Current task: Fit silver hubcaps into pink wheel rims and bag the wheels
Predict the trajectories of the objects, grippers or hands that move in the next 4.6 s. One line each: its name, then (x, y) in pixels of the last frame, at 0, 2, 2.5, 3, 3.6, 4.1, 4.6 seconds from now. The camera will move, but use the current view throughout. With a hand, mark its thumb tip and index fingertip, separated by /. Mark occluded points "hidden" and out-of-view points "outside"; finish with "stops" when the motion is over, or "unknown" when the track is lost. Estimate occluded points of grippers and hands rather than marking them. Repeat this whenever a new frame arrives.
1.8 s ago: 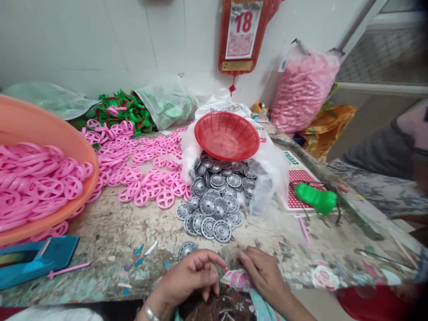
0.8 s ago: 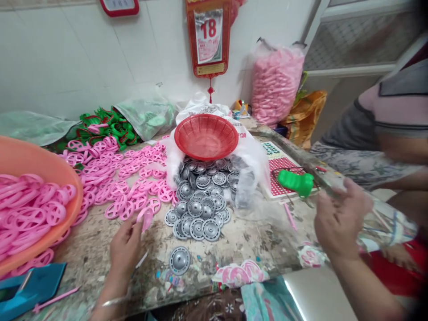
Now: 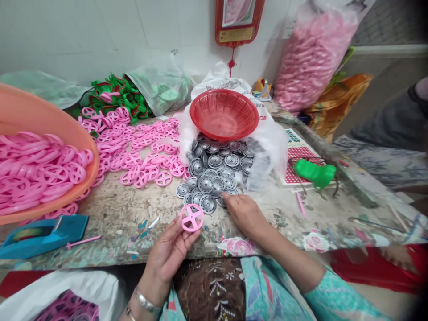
silver hubcap: (189, 226) (189, 226) (196, 230) (198, 229) (200, 230) (352, 190) (360, 192)
pink wheel rim: hidden hidden hidden (129, 179) (138, 196) stops
right hand: (227, 204)/(220, 195) (193, 245)/(189, 238) (197, 246)/(192, 234) (198, 248)/(191, 232) (197, 247)/(191, 223) (360, 187)/(363, 187) (358, 197)/(369, 195)

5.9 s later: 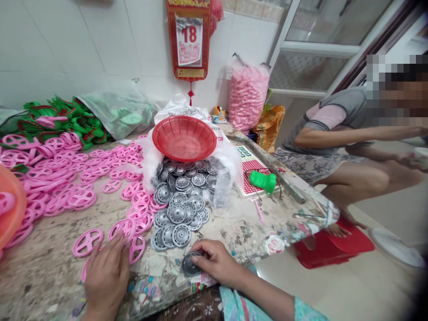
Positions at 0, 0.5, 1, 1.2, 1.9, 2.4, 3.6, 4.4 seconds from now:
silver hubcap: (192, 263) (192, 262) (197, 259) (198, 259) (191, 261) (187, 254) (177, 278) (176, 289)
pink wheel rim: (134, 249) (146, 243) (181, 262) (181, 263) (168, 255) (176, 255) (179, 274) (178, 285)
left hand: (129, 248)/(129, 239) (143, 261)/(143, 249) (170, 265)/(172, 259) (170, 264)/(172, 258) (159, 259)/(158, 251) (169, 262)/(166, 254) (170, 270)/(172, 263) (175, 275)/(171, 274)
right hand: (194, 259)/(191, 255) (194, 259)/(191, 256) (193, 257)/(192, 256) (193, 257)/(191, 256) (194, 258)/(198, 255) (193, 251)/(199, 248) (179, 284)/(180, 282) (175, 299)/(172, 277)

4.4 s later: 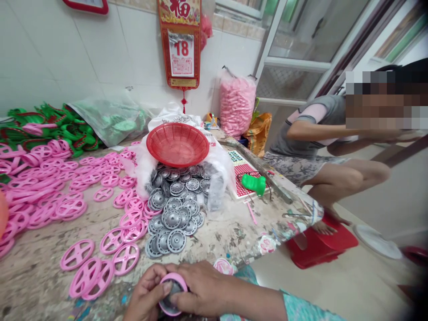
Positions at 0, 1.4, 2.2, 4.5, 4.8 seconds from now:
silver hubcap: (171, 295) (162, 275) (164, 288) hidden hidden
pink wheel rim: (173, 292) (164, 273) (164, 283) hidden hidden
silver hubcap: (176, 241) (176, 241) (176, 241) (284, 299) (270, 279)
left hand: (170, 281)/(166, 281) (159, 269)/(163, 264) (162, 276)/(170, 263) unknown
right hand: (171, 306)/(167, 284) (275, 185)/(298, 177) (166, 278)/(161, 270) (279, 294)/(278, 300) (268, 275)/(270, 286)

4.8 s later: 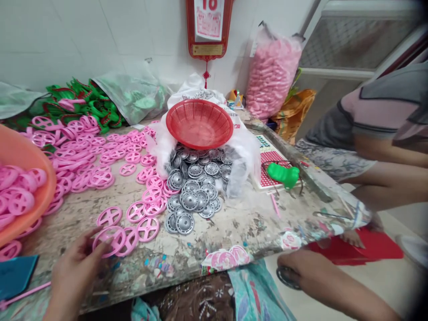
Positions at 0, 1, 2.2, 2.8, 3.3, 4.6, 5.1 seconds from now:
pink wheel rim: (126, 242) (126, 242) (126, 242) (135, 256) (175, 252) hidden hidden
silver hubcap: (290, 276) (174, 246) hidden hidden hidden hidden hidden
silver hubcap: (185, 222) hidden (182, 223) (183, 235) (175, 255) hidden hidden
right hand: (289, 273)/(289, 283) (174, 249)/(169, 232) (183, 236)/(181, 219) (181, 246)/(179, 222) (176, 272)/(169, 232) (190, 208)/(185, 196) (199, 213)/(197, 205)

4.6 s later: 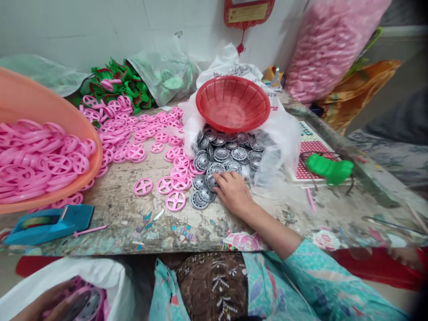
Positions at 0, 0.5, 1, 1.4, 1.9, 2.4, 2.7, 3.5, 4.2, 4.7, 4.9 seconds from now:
pink wheel rim: (175, 201) (176, 201) (193, 212) (200, 218) hidden hidden hidden hidden hidden hidden hidden
pink wheel rim: (165, 185) (165, 185) (165, 185) (165, 185) (165, 185) (165, 185) (164, 185) (187, 205) (205, 213) hidden hidden
silver hubcap: hidden (224, 195) (195, 213) (200, 222) hidden hidden hidden hidden hidden hidden hidden
silver hubcap: hidden (206, 193) (206, 193) (206, 193) (206, 193) hidden hidden (213, 194) (205, 215) hidden hidden
right hand: (215, 188)/(210, 176) (224, 193)/(222, 186) (198, 212)/(198, 202) (200, 221)/(198, 202) (202, 212)/(198, 206) (208, 205)/(201, 197) (208, 211)/(205, 199) (213, 190)/(219, 188) (208, 208)/(205, 196) (226, 197)/(223, 188) (229, 197)/(228, 184)

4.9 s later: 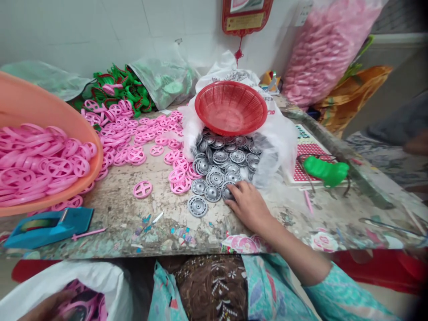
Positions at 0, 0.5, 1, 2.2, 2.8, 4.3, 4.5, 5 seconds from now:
pink wheel rim: (180, 185) (180, 185) (179, 182) (205, 218) (205, 214) (215, 230) (214, 220) (214, 219)
silver hubcap: (229, 191) (232, 204) (231, 217) (210, 220) (212, 220) (217, 229) (216, 219) (218, 219)
right hand: (228, 199)/(227, 186) (232, 203)/(230, 195) (226, 214)/(226, 207) (251, 207)/(255, 179) outside (278, 192)/(285, 173) (276, 195)/(279, 176) unknown

